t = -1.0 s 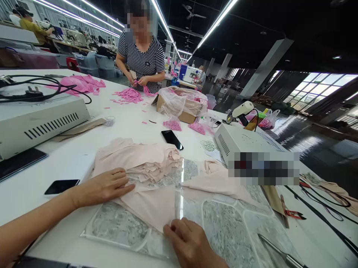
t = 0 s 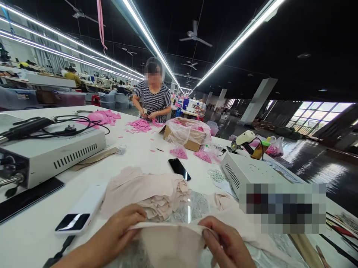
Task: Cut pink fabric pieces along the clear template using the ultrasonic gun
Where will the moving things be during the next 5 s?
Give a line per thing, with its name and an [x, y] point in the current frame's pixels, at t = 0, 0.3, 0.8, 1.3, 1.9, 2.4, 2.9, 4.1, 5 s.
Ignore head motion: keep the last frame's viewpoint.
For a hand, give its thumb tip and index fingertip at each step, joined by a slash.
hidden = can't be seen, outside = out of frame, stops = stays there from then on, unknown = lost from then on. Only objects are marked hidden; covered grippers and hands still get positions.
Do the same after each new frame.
pale pink fabric piece: [169, 244] [148, 185] [157, 179] hidden hidden hidden hidden hidden hidden
pale pink fabric piece: [238, 221] [238, 221] [238, 221] [232, 218] [234, 219] [232, 241] outside outside [233, 267]
left hand: [137, 221]/[144, 229] [136, 173]/[134, 177] [153, 194]/[157, 187] [208, 222]/[206, 217] [217, 209]/[211, 217] [210, 236]/[193, 238] unknown
right hand: [204, 219]/[199, 231] [174, 167]/[173, 169] [213, 188]/[213, 186] [251, 240]/[245, 233] [249, 240]/[242, 224] [263, 262]/[254, 252] outside outside outside

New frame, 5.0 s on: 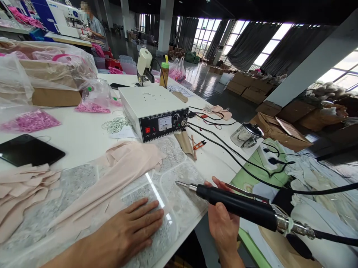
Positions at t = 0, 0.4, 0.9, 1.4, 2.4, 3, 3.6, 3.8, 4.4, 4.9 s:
black ultrasonic gun with metal tip: [241, 207] [246, 205] [248, 212] [243, 211] [235, 206] [226, 210] [233, 220] [232, 222] [239, 226] [245, 222]
pale pink fabric piece: [115, 227] [115, 227] [115, 227] [115, 227] [115, 227] [115, 227] [115, 227] [115, 227] [115, 227] [96, 265]
left hand: [149, 238]/[169, 222] [149, 238]/[168, 221] [150, 236]/[168, 222] [150, 236]/[166, 222] [150, 236]/[165, 223] [151, 237]/[165, 225] [152, 238]/[164, 226] [152, 238]/[164, 225] [150, 237]/[164, 225] [145, 228]/[158, 216]
right hand: [219, 200]/[224, 187] [235, 194]/[227, 182] [237, 204]/[225, 197] [232, 206]/[222, 197] [221, 200]/[214, 195] [214, 204]/[205, 199] [220, 215]/[210, 207] [218, 215]/[208, 207] [221, 217]/[214, 207] [220, 208]/[215, 197]

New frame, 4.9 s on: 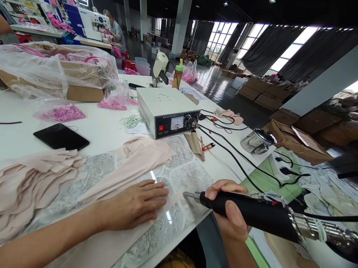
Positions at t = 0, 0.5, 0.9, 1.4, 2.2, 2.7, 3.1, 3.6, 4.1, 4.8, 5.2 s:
black ultrasonic gun with metal tip: [253, 213] [252, 208] [252, 207] [250, 205] [245, 194] [243, 193] [242, 192] [240, 189] [244, 202] [237, 204] [234, 209]
left hand: [155, 213]/[167, 205] [157, 213]/[164, 210] [155, 217]/[157, 213] [156, 219]/[163, 210] [155, 219]/[166, 211] [153, 225]/[163, 214] [155, 224]/[163, 211] [155, 225]/[159, 211] [153, 226]/[160, 211] [153, 227]/[161, 212] [149, 226]/[162, 213]
right hand: [228, 201]/[224, 192] [228, 196]/[224, 188] [228, 195]/[224, 186] [227, 192]/[223, 185] [225, 184]/[219, 178] [223, 184]/[218, 177] [223, 182]/[217, 176] [223, 181]/[218, 174] [227, 195]/[219, 185] [220, 197]/[214, 192] [216, 202]/[209, 194]

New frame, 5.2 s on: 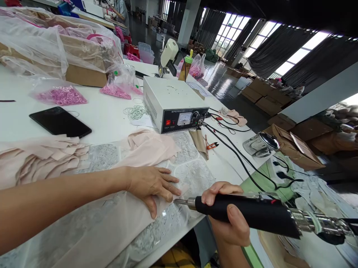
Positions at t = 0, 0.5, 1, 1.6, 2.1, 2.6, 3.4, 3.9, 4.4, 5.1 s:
black ultrasonic gun with metal tip: [250, 213] [250, 221] [243, 222] [237, 224] [249, 229] [248, 220] [250, 213] [249, 211] [240, 221] [235, 225]
left hand: [153, 219]/[166, 208] [154, 220]/[166, 210] [155, 220]/[165, 211] [155, 222]/[164, 212] [157, 227]/[164, 211] [160, 224]/[163, 213] [159, 216]/[154, 214] [158, 216]/[166, 208] stops
right hand: [230, 204]/[222, 195] [230, 209]/[221, 200] [223, 211]/[215, 204] [220, 218]/[210, 207] [229, 218]/[219, 207] [225, 208]/[220, 197] [226, 203]/[219, 192] [227, 199]/[219, 189] [223, 219]/[211, 204] [214, 219]/[205, 209]

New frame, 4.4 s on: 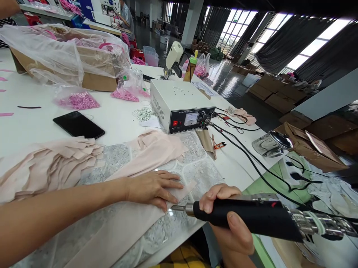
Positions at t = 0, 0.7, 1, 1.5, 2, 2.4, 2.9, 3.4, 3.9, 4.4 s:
black ultrasonic gun with metal tip: [251, 217] [246, 220] [283, 228] [271, 213] [299, 225] [273, 208] [269, 199] [267, 196] [264, 194] [260, 194]
pale pink fabric piece: [128, 223] [128, 223] [123, 236] [144, 213] [166, 205] [168, 205] [170, 202] [172, 201] [175, 201] [175, 204]
left hand: [167, 214]/[177, 205] [168, 212]/[176, 205] [173, 216]/[180, 201] [157, 228]/[170, 212] [176, 213]/[185, 203] [172, 209]/[183, 204] [180, 179]/[181, 180] [186, 174]/[186, 181] [188, 176]/[188, 182] [183, 179]/[188, 181]
right hand: [234, 214]/[222, 201] [225, 215]/[215, 205] [258, 218]/[246, 202] [250, 202]/[242, 191] [282, 214]/[271, 200] [260, 201]/[252, 189] [255, 193]/[250, 182] [254, 189]/[249, 179] [251, 188]/[248, 178] [249, 188]/[242, 178]

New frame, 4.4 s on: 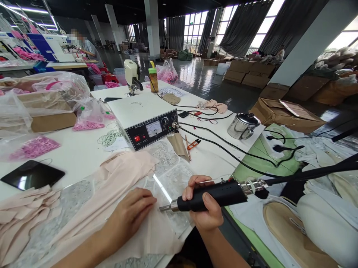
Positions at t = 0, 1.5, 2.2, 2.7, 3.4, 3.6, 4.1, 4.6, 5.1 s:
black ultrasonic gun with metal tip: [215, 197] [209, 198] [212, 197] [207, 193] [203, 193] [202, 194] [200, 190] stops
left hand: [149, 202]/[156, 202] [140, 219]/[159, 206] [143, 219]/[159, 206] [144, 218]/[158, 207] [146, 218]/[158, 206] [145, 218]/[158, 206] [144, 218]/[158, 206] [143, 216]/[159, 207] [141, 214]/[161, 206]
right hand: [204, 194]/[198, 185] [200, 196]/[191, 186] [202, 192]/[193, 184] [196, 190]/[190, 181] [188, 189]/[184, 186] [188, 190]/[184, 184] [187, 185]/[184, 181] stops

